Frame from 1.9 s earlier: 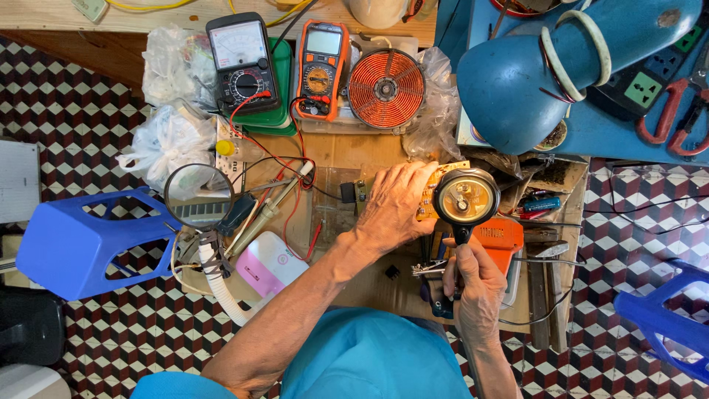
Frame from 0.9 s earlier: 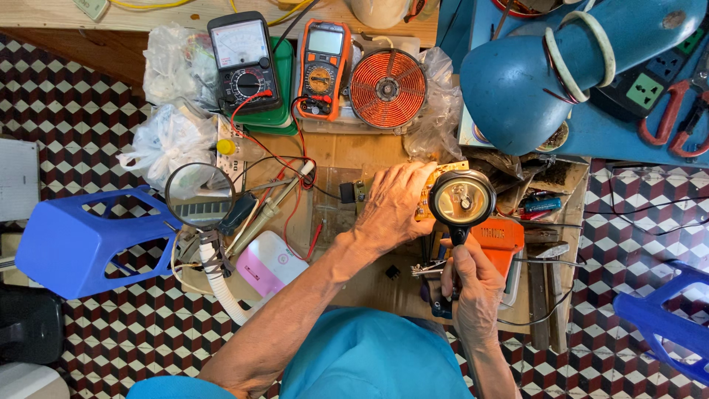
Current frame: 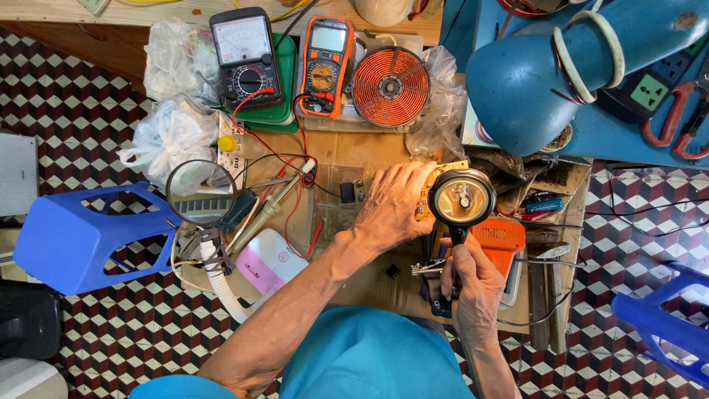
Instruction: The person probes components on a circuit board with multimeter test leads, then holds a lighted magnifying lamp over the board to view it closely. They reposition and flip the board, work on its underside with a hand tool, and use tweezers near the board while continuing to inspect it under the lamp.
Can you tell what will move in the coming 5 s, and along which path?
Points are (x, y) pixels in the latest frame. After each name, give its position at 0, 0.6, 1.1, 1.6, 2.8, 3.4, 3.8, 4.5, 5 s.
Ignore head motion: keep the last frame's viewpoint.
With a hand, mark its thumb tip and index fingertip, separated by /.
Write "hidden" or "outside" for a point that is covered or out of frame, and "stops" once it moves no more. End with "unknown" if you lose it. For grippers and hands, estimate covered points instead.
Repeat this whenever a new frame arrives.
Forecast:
yellow circuit board: (423, 193) (422, 196) (420, 197) (419, 198) (429, 209) stops
black helping-hands magnifier with clips: (459, 237) (457, 240) (456, 239) (454, 242) (463, 254) stops
left hand: (430, 218)/(431, 161) (431, 221)/(430, 164) (428, 222)/(428, 167) (427, 225)/(425, 168) (444, 241)/(442, 178) (440, 240)/(442, 180) (441, 242)/(441, 181) (439, 241)/(438, 181) (433, 239)/(440, 181)
right hand: (463, 251)/(447, 241) (461, 253)/(445, 242) (460, 253)/(444, 242) (459, 257)/(443, 246) (467, 272)/(449, 256) (466, 273)/(448, 261) (466, 274)/(446, 263) stops

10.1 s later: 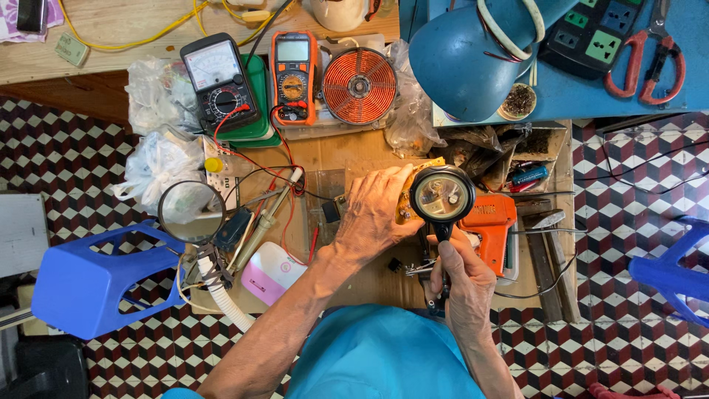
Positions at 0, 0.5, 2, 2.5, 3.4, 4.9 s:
yellow circuit board: (407, 198) (413, 200) (417, 202) (419, 202) (404, 153) (394, 181)
black helping-hands magnifier with clips: (443, 235) (565, 264) (595, 260) (589, 261) (577, 268) (567, 254)
left hand: (420, 223)/(409, 164) (419, 230)/(414, 168) (428, 234)/(423, 172) (430, 234)/(425, 172) (420, 180)/(398, 118) (408, 205)/(391, 147)
right hand: (449, 249)/(431, 239) (549, 262)/(532, 260) (580, 251)/(570, 248) (572, 250)/(561, 248) (561, 255)/(561, 259) (559, 268)/(567, 263)

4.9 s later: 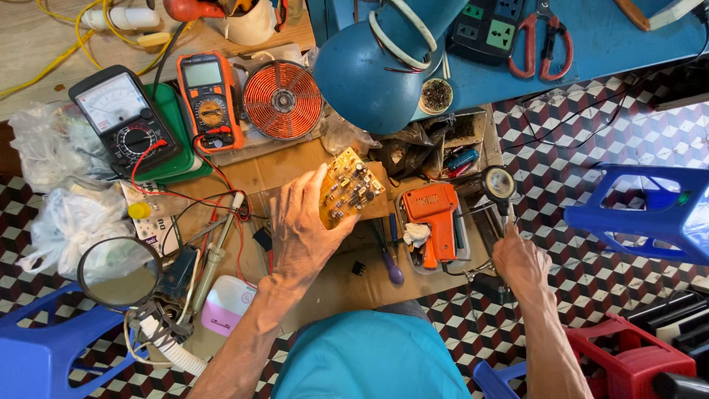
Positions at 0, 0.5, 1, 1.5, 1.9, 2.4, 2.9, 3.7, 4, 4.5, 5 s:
yellow circuit board: (333, 197) (339, 201) (334, 215) (329, 271) (281, 282) (226, 300) (234, 283) (131, 319) (185, 304) (157, 336) (158, 322)
black helping-hands magnifier with clips: (508, 225) (471, 204) stops
black multimeter test probe: hidden hidden hidden hidden hidden (307, 276) (307, 276) (307, 276) (307, 276) (303, 277) (282, 289)
left hand: (352, 217)/(322, 165) (360, 226)/(325, 173) (357, 238)/(322, 185) (338, 306)/(332, 250) (283, 302)/(293, 279) (252, 302)/(248, 284) (255, 285)/(258, 270) (182, 302)/(195, 295) (225, 298)/(226, 281) (199, 325)/(210, 308) (200, 312)/(205, 296)
right hand: (503, 241)/(510, 234) (473, 204)/(471, 199) (461, 214)/(448, 224) (372, 271)/(354, 262) (344, 284)/(324, 275) (392, 265)/(396, 259) (383, 274)/(395, 250) (382, 255)/(395, 236) (383, 250)/(390, 239) (297, 288)/(300, 280) (281, 293)/(287, 288)

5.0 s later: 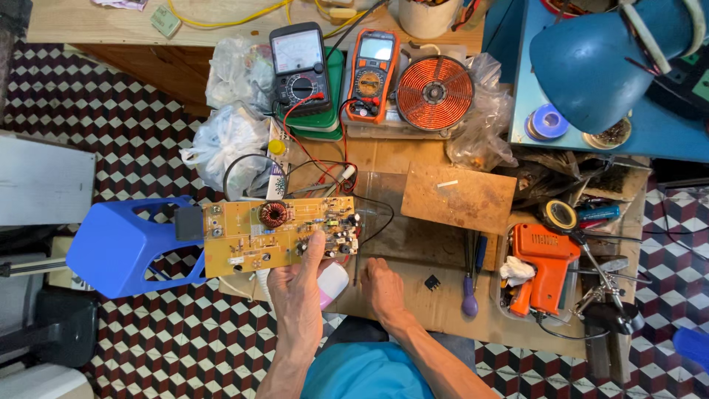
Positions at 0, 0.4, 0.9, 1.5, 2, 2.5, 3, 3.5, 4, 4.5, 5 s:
yellow circuit board: (280, 234) (266, 237) (280, 247) (429, 152) (456, 129) (447, 135) stops
black multimeter test probe: (360, 266) (360, 263) (411, 243) (503, 208) (536, 216) (532, 182) (527, 181) (525, 179) (524, 180) stops
left hand: (317, 240)/(320, 231) (304, 239)/(309, 232) (319, 251)/(323, 244) (457, 165)/(459, 156) (486, 142)/(490, 137) (483, 149)/(483, 140) (486, 151)/(485, 139) (486, 152)/(485, 140) (482, 155)/(483, 144) stops
right hand: (360, 268)/(367, 266) (344, 250)/(349, 265) (353, 248)/(347, 260) (511, 211)/(507, 197) (530, 202)/(540, 189) (524, 164)/(533, 152) (518, 164)/(527, 152) stops

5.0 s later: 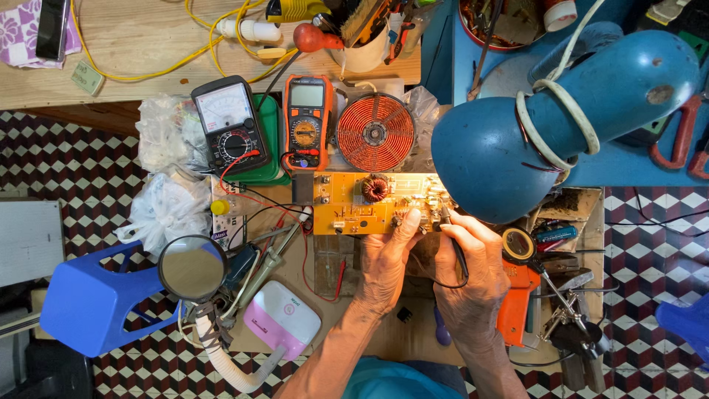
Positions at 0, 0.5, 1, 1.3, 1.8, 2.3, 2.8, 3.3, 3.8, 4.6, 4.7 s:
yellow circuit board: (379, 204) (380, 206) (379, 211) (377, 211) (350, 202) (385, 219) (391, 214) (393, 214) (387, 215) stops
black helping-hands magnifier with clips: (555, 290) (555, 290) (555, 290) (555, 290) (555, 290) (555, 290) (593, 293) (480, 288) (478, 276) stops
left hand: (412, 218)/(415, 202) (409, 219)/(415, 204) (411, 225)/(412, 207) (411, 225)/(413, 206) (385, 212)/(389, 198) (413, 233)/(417, 216) (415, 231)/(419, 216) (416, 232)/(425, 220) (410, 231)/(421, 215) (410, 234)/(425, 224) (411, 235)/(426, 225)
right hand: (444, 236)/(449, 224) (440, 236)/(445, 223) (443, 242)/(448, 231) (443, 241)/(448, 230) (429, 258)/(429, 236) (543, 297)/(561, 285) (594, 312)/(596, 300) (485, 318)/(487, 299) (483, 301)/(486, 280) stops

